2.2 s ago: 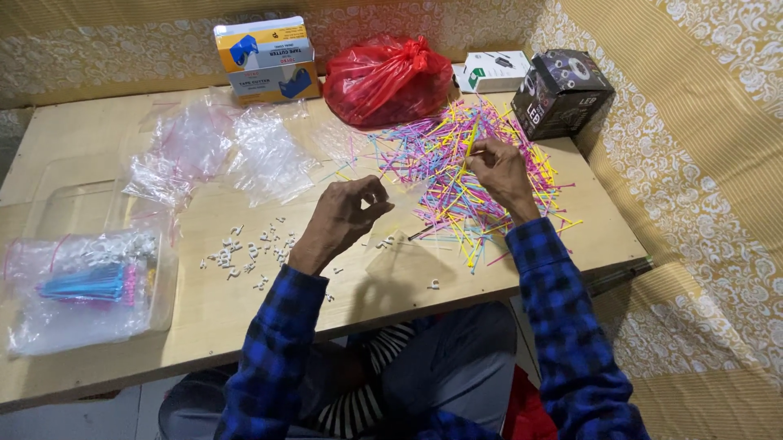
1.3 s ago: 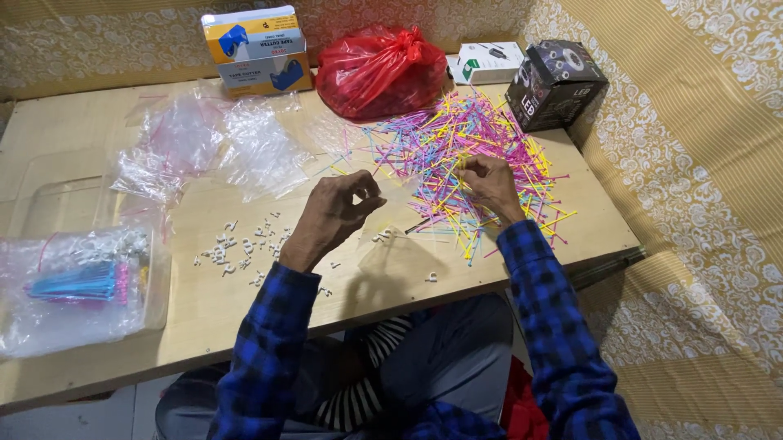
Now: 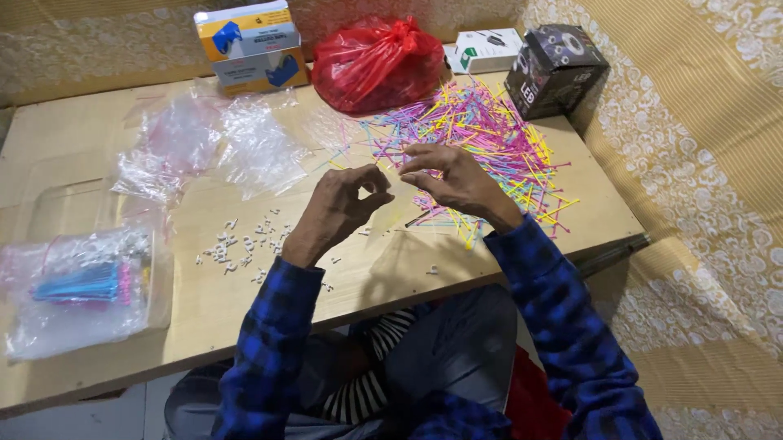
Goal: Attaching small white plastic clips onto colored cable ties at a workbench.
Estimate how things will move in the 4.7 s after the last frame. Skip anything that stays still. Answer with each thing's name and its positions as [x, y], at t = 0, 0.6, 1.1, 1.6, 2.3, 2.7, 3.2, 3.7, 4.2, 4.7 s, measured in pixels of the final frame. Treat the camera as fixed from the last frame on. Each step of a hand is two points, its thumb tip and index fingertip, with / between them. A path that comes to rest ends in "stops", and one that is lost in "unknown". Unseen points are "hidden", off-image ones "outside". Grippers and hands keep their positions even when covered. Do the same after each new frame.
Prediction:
yellow cable ties: hidden hidden hidden hidden [454, 162] [450, 174] [453, 176] [455, 178] [458, 180] [423, 156]
left hand: [393, 199]/[385, 195] [386, 204]/[379, 196] [380, 203]/[374, 197] [382, 203]/[374, 197] [378, 202]/[371, 195] [378, 201]/[371, 195] [377, 202]/[371, 196] [378, 201]/[371, 196] [383, 196]/[377, 191] [389, 198]/[383, 192]
right hand: [406, 176]/[399, 173] [458, 208]/[457, 198] [466, 194]/[459, 191] [448, 193]/[439, 186] [457, 167]/[451, 159] [457, 179]/[444, 173] [456, 202]/[451, 201] [456, 198]/[453, 197] [454, 183]/[452, 176] [407, 168]/[414, 159]

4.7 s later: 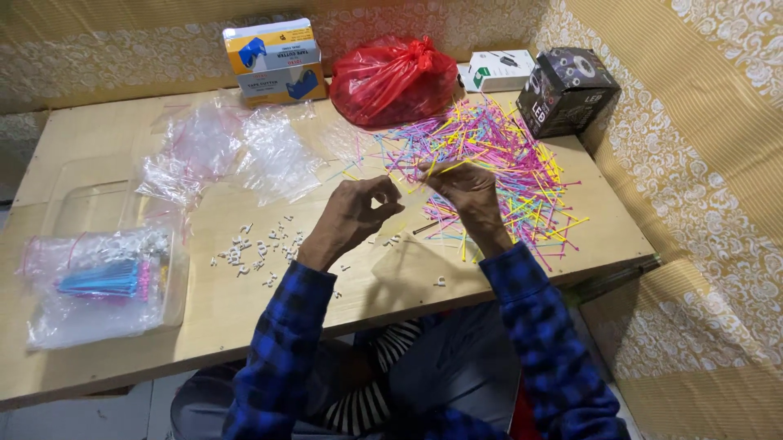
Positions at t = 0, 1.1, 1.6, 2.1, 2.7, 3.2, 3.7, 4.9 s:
small clear plastic bag: [403, 210] [383, 211] stops
left hand: [401, 210]/[395, 204] [380, 200]/[375, 198] [369, 203]/[366, 198] [366, 205]/[364, 202] stops
right hand: [420, 182]/[426, 173] [409, 198]/[406, 192] [480, 196]/[474, 191] [452, 188]/[456, 180] [476, 172]/[473, 165] [457, 191]/[448, 178] [461, 175]/[458, 168] [476, 183]/[470, 182]

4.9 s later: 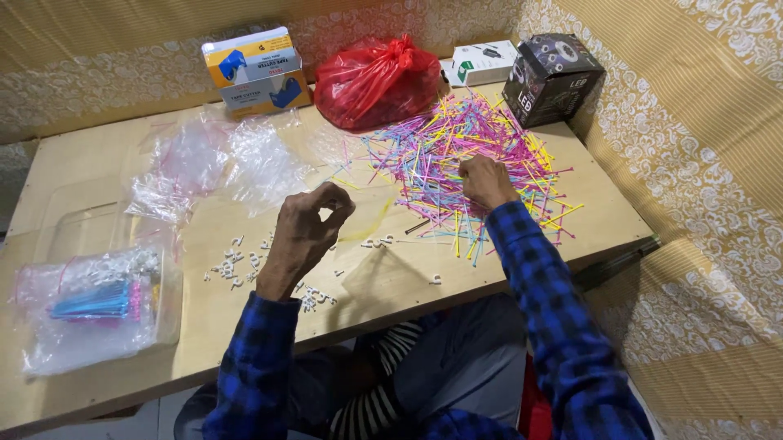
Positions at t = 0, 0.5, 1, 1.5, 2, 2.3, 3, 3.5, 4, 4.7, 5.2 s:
small clear plastic bag: [366, 211] [366, 211] [369, 210] [366, 212] [362, 212] [362, 209] [358, 209] [356, 213] [329, 200] [304, 210] [337, 202]
yellow cable ties: hidden [471, 166] [453, 163] [440, 180] [436, 192] [436, 183] [406, 168] [367, 194] hidden hidden hidden
left hand: [352, 211]/[348, 210] [351, 211]/[347, 211] [354, 211]/[350, 209] [353, 212]/[349, 212] [350, 211]/[347, 209] [348, 209]/[347, 207] [346, 206]/[343, 202] [349, 207]/[347, 205] [314, 202]/[312, 201] [295, 210]/[293, 209] [325, 201]/[323, 198]
right hand: [466, 177]/[461, 177] [475, 172]/[470, 163] [455, 172]/[450, 164] [441, 185]/[438, 177] [440, 199]/[439, 193] [442, 192]/[440, 185] [419, 168]/[414, 158] [376, 187]/[376, 187] [385, 171]/[379, 168] [383, 189]/[381, 174] [435, 167]/[430, 164]

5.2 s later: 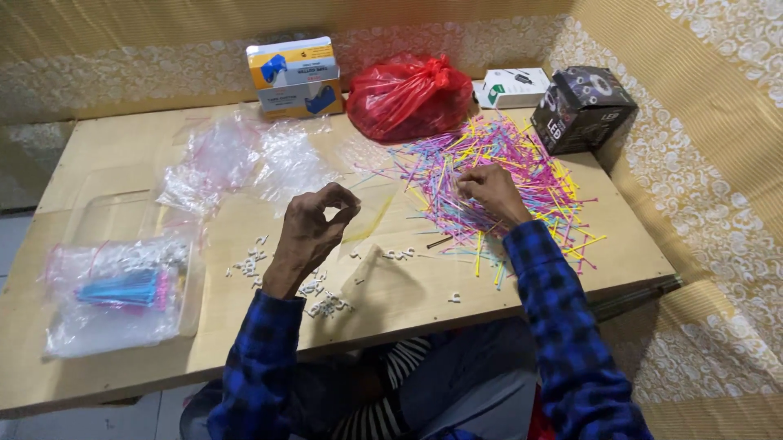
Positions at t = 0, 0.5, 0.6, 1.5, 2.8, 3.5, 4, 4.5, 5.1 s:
small clear plastic bag: [369, 213] [381, 209] [379, 208] [379, 212] [381, 213] [381, 214] [382, 214] [384, 212] [391, 210]
yellow cable ties: hidden hidden hidden hidden hidden [474, 151] [461, 174] stops
left hand: [357, 211]/[356, 207] [369, 210]/[369, 207] [367, 210]/[367, 206] [367, 213]/[367, 210] [372, 213]/[368, 209] [368, 213]/[366, 211] [368, 213]/[368, 211] [372, 212]/[370, 210] [380, 210]/[379, 207]
right hand: [461, 186]/[456, 182] [450, 178]/[436, 173] [442, 179]/[439, 179] [471, 173]/[468, 172] [458, 178]/[454, 177] [476, 159]/[475, 152] [463, 176]/[459, 171] [452, 189]/[451, 189] [464, 181]/[460, 174]

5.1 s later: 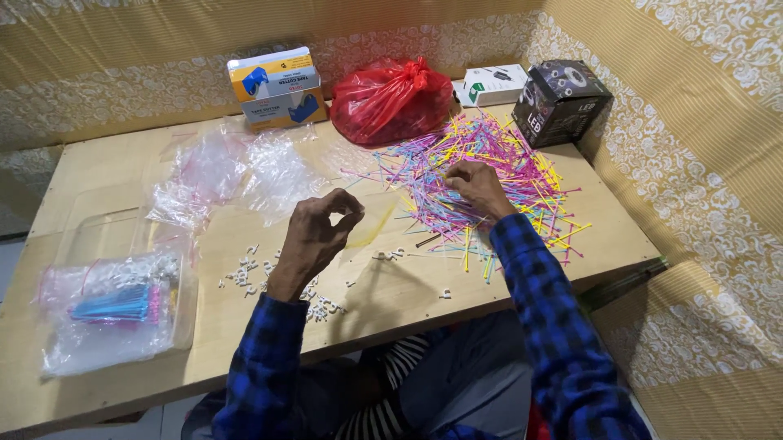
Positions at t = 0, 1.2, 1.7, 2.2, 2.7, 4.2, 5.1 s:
small clear plastic bag: [372, 218] [385, 228] [394, 238] [407, 216] [416, 205] [405, 184] [398, 179]
yellow cable ties: [444, 176] [397, 200] hidden hidden hidden hidden hidden
yellow cable ties: hidden hidden hidden hidden hidden [460, 183] [454, 164]
left hand: [361, 218]/[359, 215] [388, 215]/[383, 211] [388, 216]/[384, 213] [397, 201]/[393, 199] [403, 200]/[403, 196] [393, 172]/[393, 170] [386, 170]/[388, 166]
right hand: [447, 183]/[443, 177] [401, 209]/[394, 204] [414, 217]/[412, 216] [464, 175]/[456, 170] [497, 211]/[489, 191] [465, 192]/[464, 189] [460, 168]/[446, 162]

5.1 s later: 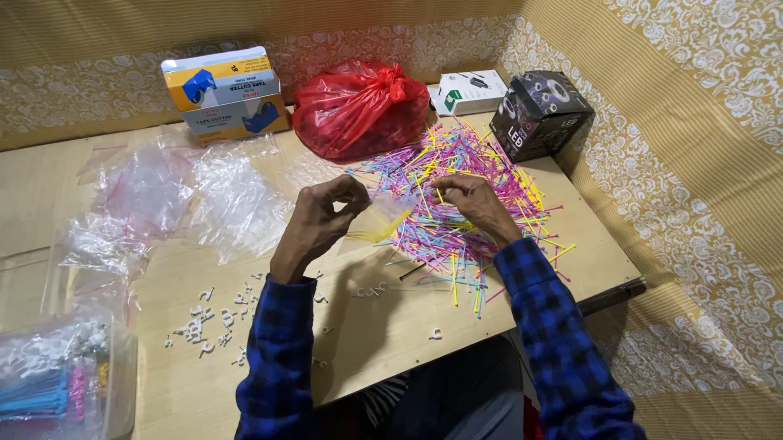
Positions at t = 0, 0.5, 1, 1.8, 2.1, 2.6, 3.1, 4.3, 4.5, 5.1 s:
small clear plastic bag: [380, 218] [384, 218] [388, 243] [381, 252] [376, 263] [386, 254] [402, 243] [389, 248] [386, 254] [387, 248]
yellow cable ties: [437, 189] [423, 188] [440, 187] [420, 194] [387, 228] hidden hidden hidden hidden hidden
yellow cable ties: hidden hidden hidden hidden hidden hidden [468, 220] [434, 194] [401, 212] hidden
left hand: [367, 207]/[369, 203] [367, 206]/[371, 205] [374, 227]/[375, 227] [371, 237]/[374, 232] [372, 240]/[376, 237] [378, 236]/[381, 231] [390, 232]/[392, 231] [378, 235]/[381, 232] stops
right hand: [444, 195]/[428, 187] [424, 197]/[423, 198] [439, 195]/[435, 186] [403, 216]/[402, 206] [391, 234]/[384, 233] [407, 237]/[402, 231] [483, 220]/[473, 213] [416, 211]/[422, 200] [391, 228]/[391, 221] [489, 242]/[473, 217]

